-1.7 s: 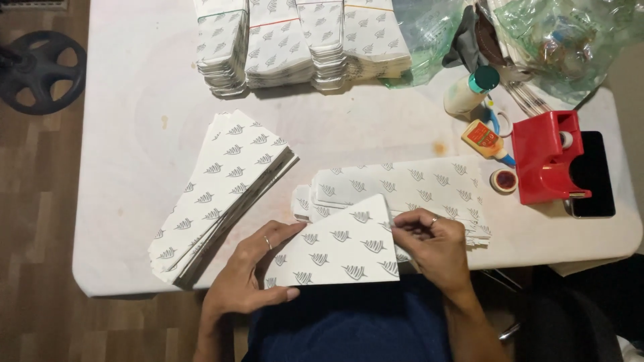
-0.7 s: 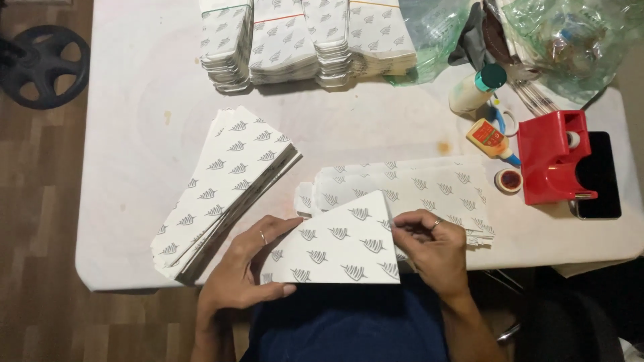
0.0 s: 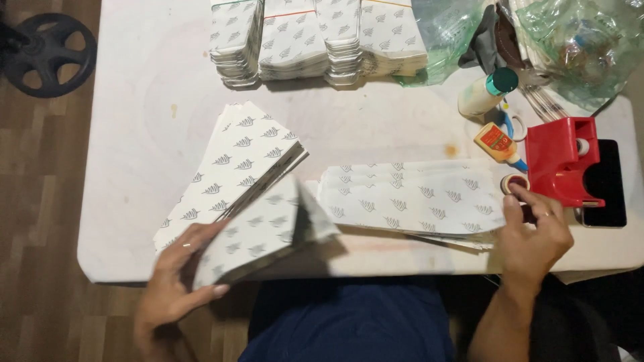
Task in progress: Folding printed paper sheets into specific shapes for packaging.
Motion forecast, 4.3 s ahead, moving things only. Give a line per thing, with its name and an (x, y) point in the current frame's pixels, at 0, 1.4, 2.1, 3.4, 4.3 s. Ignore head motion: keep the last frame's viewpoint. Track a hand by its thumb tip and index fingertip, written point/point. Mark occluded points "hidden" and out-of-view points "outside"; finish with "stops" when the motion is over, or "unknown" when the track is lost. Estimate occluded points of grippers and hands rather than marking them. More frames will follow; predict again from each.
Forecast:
bunch of printed paper sleeves: (257, 231) (344, 250) (257, 233) (312, 246) (233, 226)
left hand: (227, 286)/(225, 223) (302, 285)/(310, 220) (220, 286)/(216, 224) (280, 287)/(286, 222) (190, 283)/(187, 219)
right hand: (511, 197)/(518, 183) (406, 235)/(405, 226) (526, 199)/(536, 183) (418, 235)/(421, 216) (519, 191)/(515, 181)

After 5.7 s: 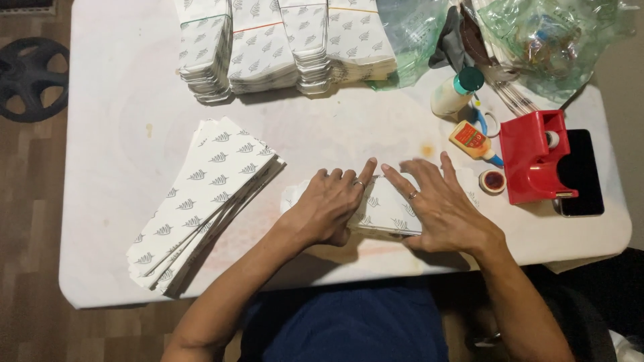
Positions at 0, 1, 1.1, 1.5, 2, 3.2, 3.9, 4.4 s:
bunch of printed paper sleeves: hidden hidden hidden hidden (202, 183) (338, 258) (207, 229) (354, 253)
left hand: (338, 226)/(372, 161) (355, 211)/(356, 176) (355, 214)/(355, 178) (333, 211)/(320, 174) (226, 210)/(172, 181) (300, 312)/(300, 257) (183, 292)/(158, 243) (310, 302)/(305, 244)
right hand: (409, 243)/(382, 166) (355, 218)/(358, 181) (360, 218)/(361, 181) (416, 213)/(435, 174) (428, 216)/(447, 179) (396, 238)/(399, 225) (474, 190)/(475, 185) (407, 234)/(409, 223)

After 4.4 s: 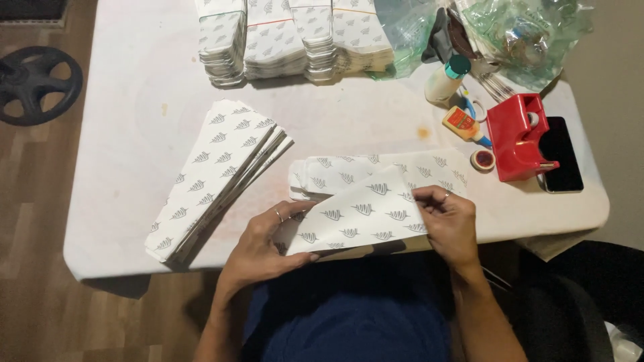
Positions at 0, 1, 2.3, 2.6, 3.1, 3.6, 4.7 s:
bunch of printed paper sleeves: (357, 218) (346, 228) (237, 205) (348, 226) (347, 224) (221, 206) (216, 184)
left hand: (318, 257)/(313, 204) (306, 264)/(301, 211) (213, 260)/(190, 213) (311, 267)/(306, 214) (315, 264)/(308, 210) (196, 261)/(175, 217) (181, 253)/(154, 202)
right hand: (406, 205)/(407, 194) (390, 215)/(393, 204) (483, 171)/(482, 167) (399, 211)/(396, 195) (410, 207)/(407, 188) (492, 169)/(496, 159) (382, 193)/(376, 152)

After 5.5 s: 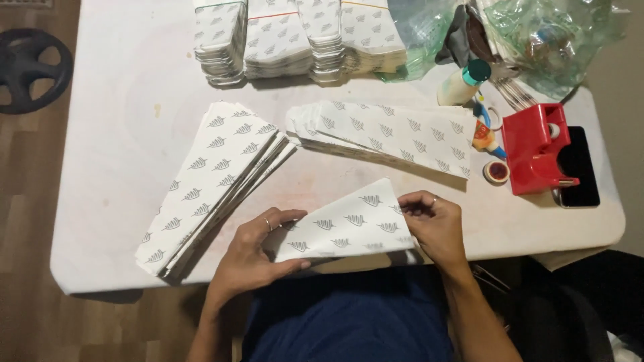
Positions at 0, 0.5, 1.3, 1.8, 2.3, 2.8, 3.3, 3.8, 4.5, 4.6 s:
bunch of printed paper sleeves: (347, 226) (358, 233) (235, 245) (336, 243) (338, 241) (181, 243) (306, 245) (355, 245) (246, 245) (315, 244)
printed paper sleeve: hidden hidden (383, 204) (370, 190) (370, 190) hidden hidden hidden hidden hidden
printed paper sleeve: hidden hidden hidden hidden (383, 236) (374, 209) (388, 211) (388, 211) hidden hidden
left hand: (309, 265)/(304, 214) (321, 274)/(315, 217) (194, 300)/(181, 248) (289, 285)/(285, 233) (293, 288)/(287, 232) (138, 319)/(97, 267) (255, 293)/(249, 241) (309, 286)/(306, 230) (194, 300)/(186, 239) (256, 284)/(255, 225)
right hand: (388, 212)/(395, 200) (403, 216)/(408, 203) (439, 205)/(445, 192) (384, 231)/(390, 215) (412, 223)/(417, 212) (437, 199)/(440, 194) (446, 204)/(450, 190) (409, 229)/(411, 217) (461, 193)/(460, 185) (460, 193)/(447, 196)

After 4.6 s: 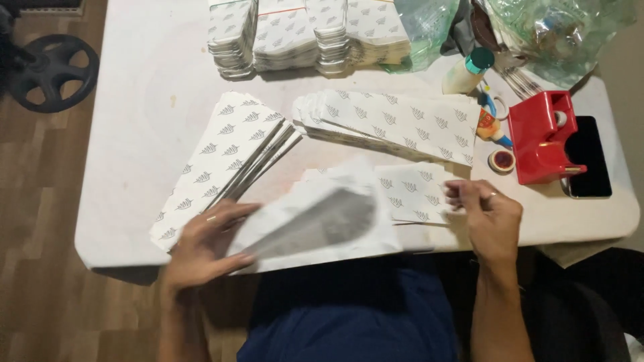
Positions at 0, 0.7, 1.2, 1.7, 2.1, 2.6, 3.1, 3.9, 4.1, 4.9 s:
bunch of printed paper sleeves: (314, 221) (386, 194) (364, 196) (364, 197) (364, 197) hidden hidden hidden hidden hidden
bunch of printed paper sleeves: hidden hidden hidden (225, 152) (266, 164) (337, 216) (336, 221) (336, 233) (336, 234) (312, 243)
left hand: (259, 260)/(259, 206) (350, 246)/(356, 171) (348, 234)/(358, 164) (235, 200)/(180, 170) (248, 213)/(220, 169) (305, 259)/(305, 209) (294, 267)/(291, 211) (298, 278)/(298, 222) (297, 280)/(296, 221) (276, 286)/(273, 232)
right hand: (461, 180)/(448, 183) (445, 186)/(447, 170) (384, 233)/(365, 168) (360, 223)/(349, 185) (387, 191)/(379, 173) (394, 204)/(398, 189) (417, 201)/(419, 189) (392, 221)/(389, 213) (395, 220)/(392, 204) (371, 230)/(372, 219)

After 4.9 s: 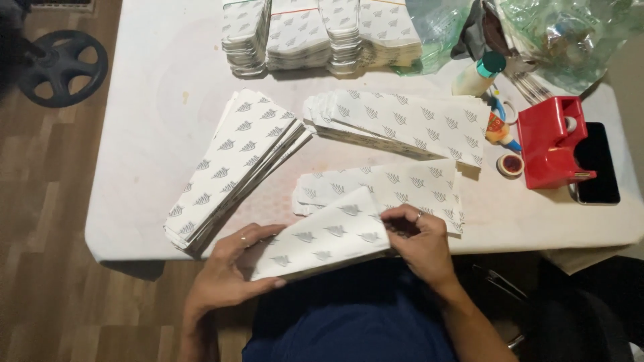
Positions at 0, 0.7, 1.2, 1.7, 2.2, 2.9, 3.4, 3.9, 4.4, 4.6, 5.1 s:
bunch of printed paper sleeves: (322, 239) (295, 239) (302, 237) (331, 238) (237, 236) (324, 243) (240, 233) (333, 236) (275, 240) (203, 230) (331, 238)
printed paper sleeve: hidden (390, 206) (382, 187) (382, 187) hidden hidden hidden hidden hidden hidden hidden
printed paper sleeve: hidden hidden hidden hidden hidden hidden hidden hidden (390, 199) (382, 185) (385, 181)
left hand: (286, 281)/(284, 227) (259, 286)/(256, 232) (267, 286)/(261, 229) (294, 283)/(292, 227) (210, 290)/(193, 241) (288, 287)/(286, 232) (212, 286)/(193, 238) (293, 283)/(286, 227) (246, 283)/(235, 233) (178, 294)/(154, 243) (289, 281)/(286, 226)
right hand: (380, 229)/(381, 217) (438, 212)/(429, 194) (385, 226)/(388, 209) (391, 233)/(398, 201) (477, 181)/(475, 171) (400, 220)/(399, 210) (468, 178)/(466, 167) (393, 219)/(389, 206) (445, 204)/(440, 182) (462, 186)/(461, 179) (384, 223)/(384, 213)

